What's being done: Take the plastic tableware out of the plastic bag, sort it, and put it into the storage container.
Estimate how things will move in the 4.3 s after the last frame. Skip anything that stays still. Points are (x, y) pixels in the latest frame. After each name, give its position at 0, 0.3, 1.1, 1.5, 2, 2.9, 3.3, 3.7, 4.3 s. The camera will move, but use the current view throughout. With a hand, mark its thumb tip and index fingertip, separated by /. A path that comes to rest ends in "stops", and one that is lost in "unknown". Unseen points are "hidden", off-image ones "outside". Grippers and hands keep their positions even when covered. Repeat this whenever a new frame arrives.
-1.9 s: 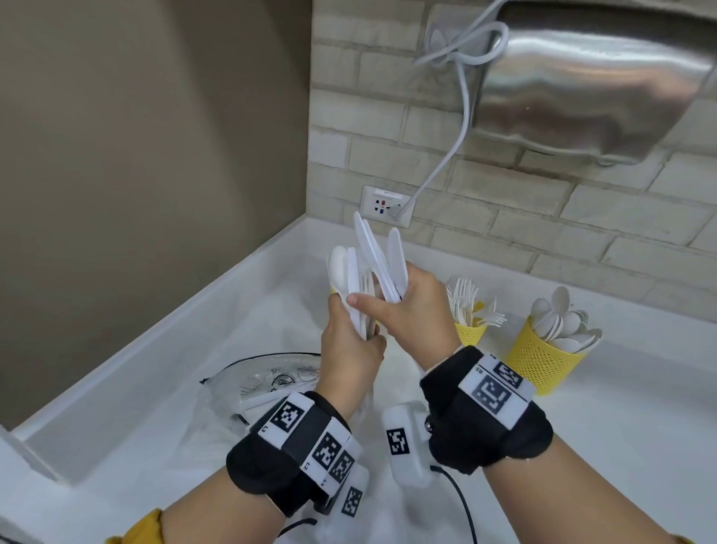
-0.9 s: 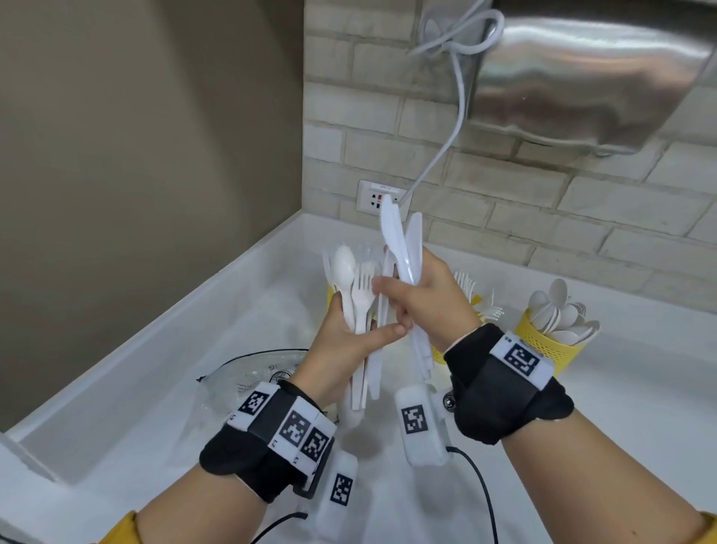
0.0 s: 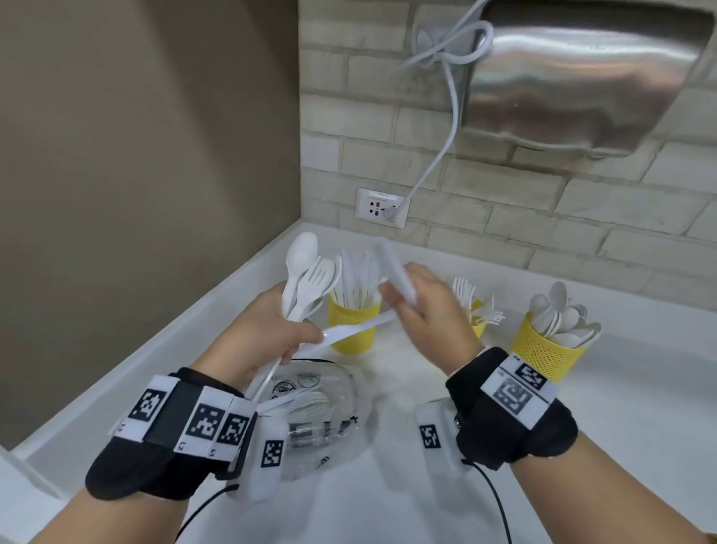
bunch of white plastic spoons and forks: (294, 308) (259, 298) (282, 312) (280, 315) (285, 317) (347, 327) (371, 332) (384, 321) (348, 306)
bunch of white plastic knives: (399, 280) (334, 320) (350, 249) (348, 248) (332, 283) hidden hidden hidden hidden
bunch of white plastic forks: hidden hidden hidden hidden hidden (398, 276) (429, 292) (430, 277) (431, 325)
left hand: (318, 334)/(317, 307) (294, 307)/(284, 298) (305, 298)/(311, 301) (307, 303)/(313, 303) (309, 306)/(317, 306) (363, 329)/(368, 299) (389, 333)/(396, 299) (417, 336)/(408, 308) (364, 286)/(371, 274)
right hand: (381, 283)/(386, 295) (327, 359)/(323, 328) (342, 267)/(341, 270) (333, 270)/(341, 256) (347, 252)/(356, 233) (394, 273)/(390, 281) (421, 288)/(416, 307) (411, 283)/(416, 314) (397, 367)/(416, 362)

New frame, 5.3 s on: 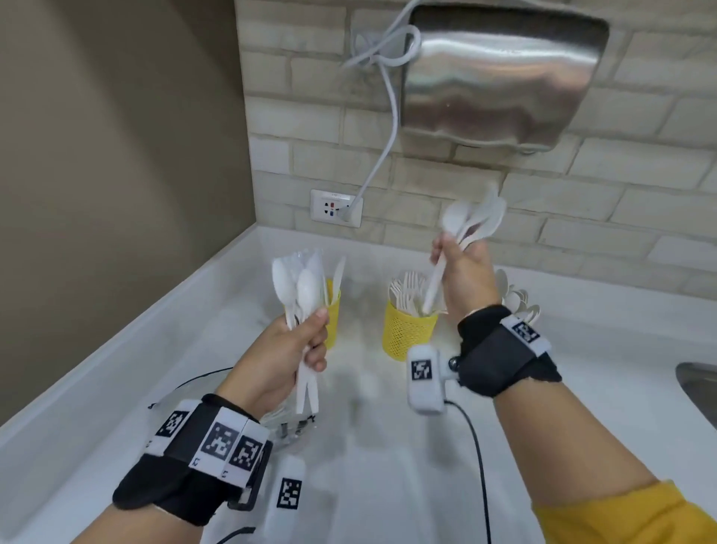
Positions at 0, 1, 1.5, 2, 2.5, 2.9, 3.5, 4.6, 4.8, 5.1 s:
clear plastic bag: (196, 393) (196, 393) (196, 393) (196, 393) (196, 393) (196, 393) (196, 393) (236, 397) (237, 390) (231, 398)
bunch of white plastic spoons and forks: (303, 328) (338, 323) (402, 300) (464, 304) (499, 305) hidden hidden hidden hidden hidden
bunch of white plastic forks: (457, 241) (410, 296) hidden hidden hidden hidden hidden hidden hidden hidden
bunch of mixed white plastic cutlery: hidden hidden hidden (234, 415) (234, 415) (234, 415) (234, 415) (231, 409) (238, 409) (235, 396)
left hand: (327, 309)/(322, 326) (360, 314)/(357, 327) (416, 348)/(403, 336) unknown
right hand: (444, 238)/(441, 237) (427, 271)/(418, 272) (381, 300)/(383, 269) unknown

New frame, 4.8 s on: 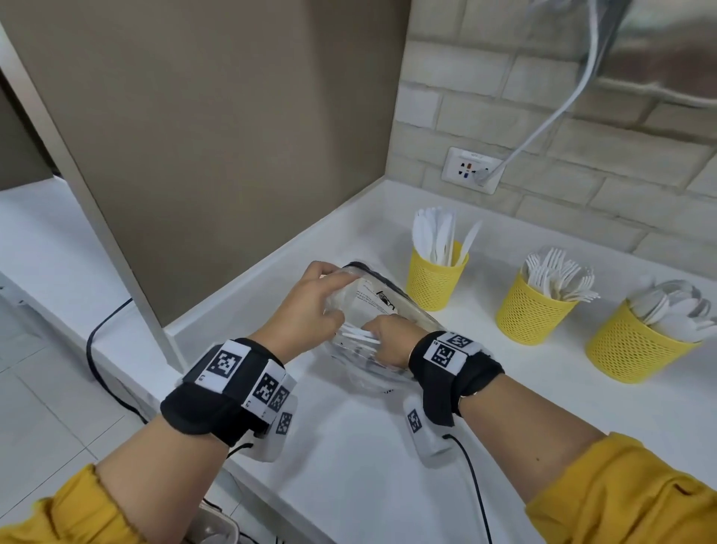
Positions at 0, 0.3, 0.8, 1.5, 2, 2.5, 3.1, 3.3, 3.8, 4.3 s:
clear plastic bag: (372, 320) (362, 326) (376, 320) (362, 324) (358, 324) (344, 313) (323, 305) stops
bunch of mixed white plastic cutlery: (358, 339) (358, 326) (362, 320) (370, 316) (365, 325) (491, 266) (455, 348) (457, 354) (462, 329) (464, 297)
left hand: (329, 309)/(361, 273) (306, 317)/(338, 281) (340, 320)/(356, 272) (330, 298)/(347, 286) (313, 292)/(323, 293) (291, 301)/(289, 296) (510, 339)/(506, 343) (491, 378)/(510, 351) (500, 330)/(517, 315) (509, 309)/(519, 282)
right hand: (364, 355)/(363, 353) (380, 348)/(363, 338) (360, 352)/(363, 345) (383, 337)/(359, 323) (386, 340)/(370, 346) (466, 254)/(471, 240) (433, 327)/(422, 311) (448, 342)/(425, 310) (477, 377)/(426, 285) (512, 278)/(480, 262)

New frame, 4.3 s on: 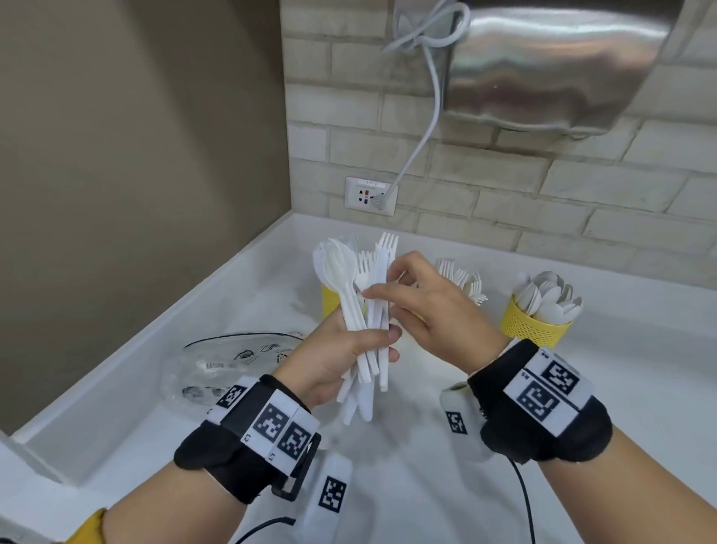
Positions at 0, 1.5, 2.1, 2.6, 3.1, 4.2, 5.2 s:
bunch of mixed white plastic cutlery: (363, 325) (323, 300) (321, 287) (284, 277) (293, 285) (298, 293) (306, 304)
bunch of white plastic knives: hidden (409, 283) (385, 320) (406, 258) (356, 261) hidden hidden
bunch of white plastic forks: hidden hidden hidden hidden hidden (371, 208) (360, 249)
left hand: (399, 332)/(403, 304) (352, 300)/(368, 288) (351, 284)/(360, 275) (314, 282)/(323, 275) (324, 298)/(331, 298) (324, 336)/(336, 325) (338, 317)/(367, 301)
right hand: (396, 302)/(365, 291) (373, 324)/(382, 326) (377, 365)/(378, 356) (396, 274)/(386, 267) (355, 248)/(351, 248) (386, 176)/(355, 175) (345, 236)/(331, 256)

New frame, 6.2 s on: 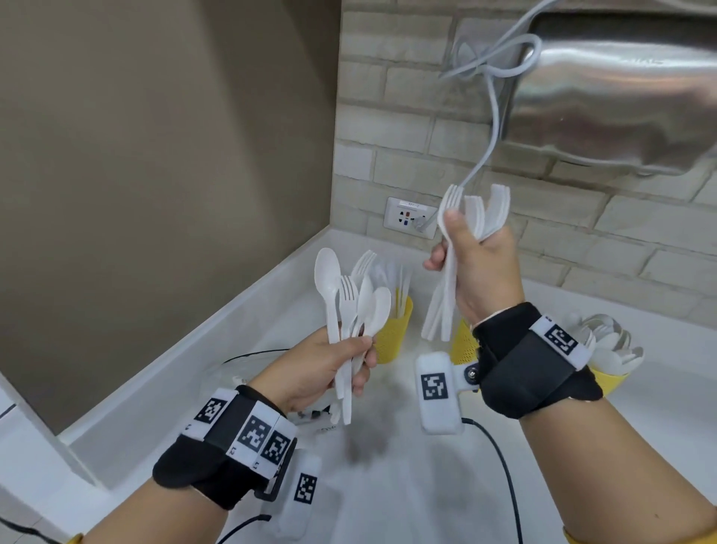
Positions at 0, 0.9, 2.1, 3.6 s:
bunch of mixed white plastic cutlery: (347, 325) (360, 325) (365, 319) (378, 326)
bunch of white plastic forks: (462, 252) (396, 320) (566, 258) (493, 318)
left hand: (374, 340)/(378, 348) (379, 349)/(395, 328) (389, 322)/(401, 315) (403, 332)/(414, 324)
right hand: (451, 208)/(452, 210) (363, 317)/(378, 324) (548, 237)/(567, 237) (502, 295)/(502, 304)

